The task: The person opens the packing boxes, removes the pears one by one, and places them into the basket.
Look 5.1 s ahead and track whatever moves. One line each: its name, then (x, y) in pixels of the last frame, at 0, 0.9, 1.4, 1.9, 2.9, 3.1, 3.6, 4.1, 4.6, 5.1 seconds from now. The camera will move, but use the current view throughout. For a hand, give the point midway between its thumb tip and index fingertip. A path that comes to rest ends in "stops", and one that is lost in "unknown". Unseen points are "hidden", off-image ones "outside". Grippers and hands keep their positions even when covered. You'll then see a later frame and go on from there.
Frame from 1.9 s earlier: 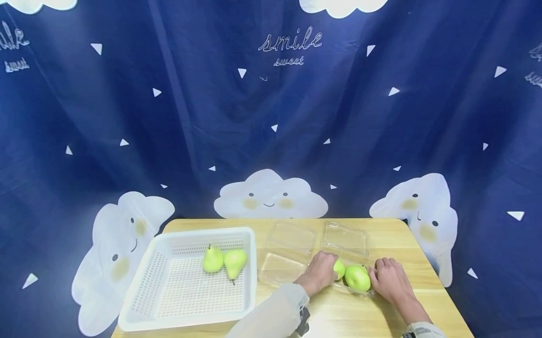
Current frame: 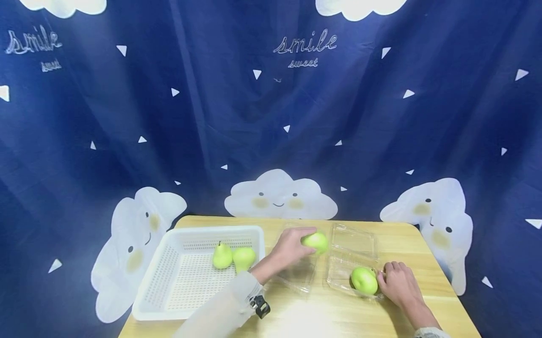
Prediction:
green pear: (317, 242) (275, 248) (259, 256) (249, 264) (244, 282) (245, 285) (244, 288) (242, 291) stops
left hand: (315, 241) (275, 245) (257, 253) (249, 262) (244, 282) (244, 284) (243, 288) (245, 288) (248, 276) (257, 262)

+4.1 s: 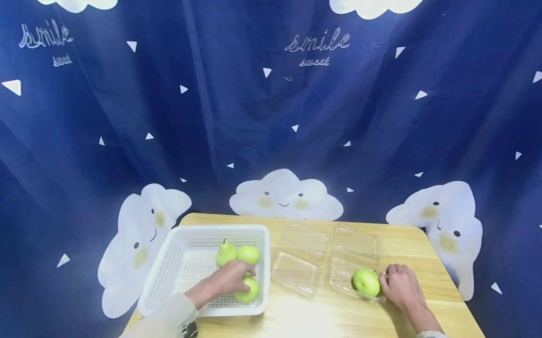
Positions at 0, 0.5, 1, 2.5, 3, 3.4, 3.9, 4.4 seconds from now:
left hand: (251, 287) (253, 275) (263, 262) (325, 253) (343, 262) (356, 272) (362, 277) (370, 281)

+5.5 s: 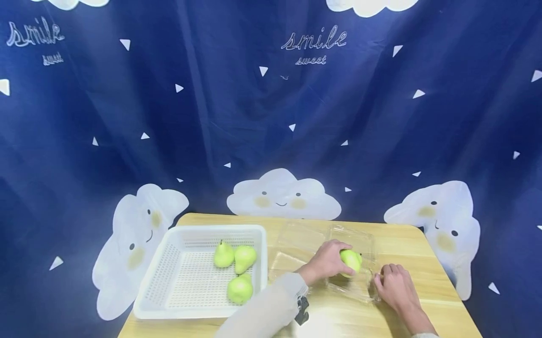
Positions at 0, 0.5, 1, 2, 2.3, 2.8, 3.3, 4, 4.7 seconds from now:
green pear: (351, 261) (333, 252) (314, 248) (265, 248) (255, 251) (241, 258) (226, 272) (222, 282) hidden
left hand: (354, 263) (337, 255) (317, 251) (266, 250) (256, 253) (239, 261) (225, 274) (221, 285) unknown

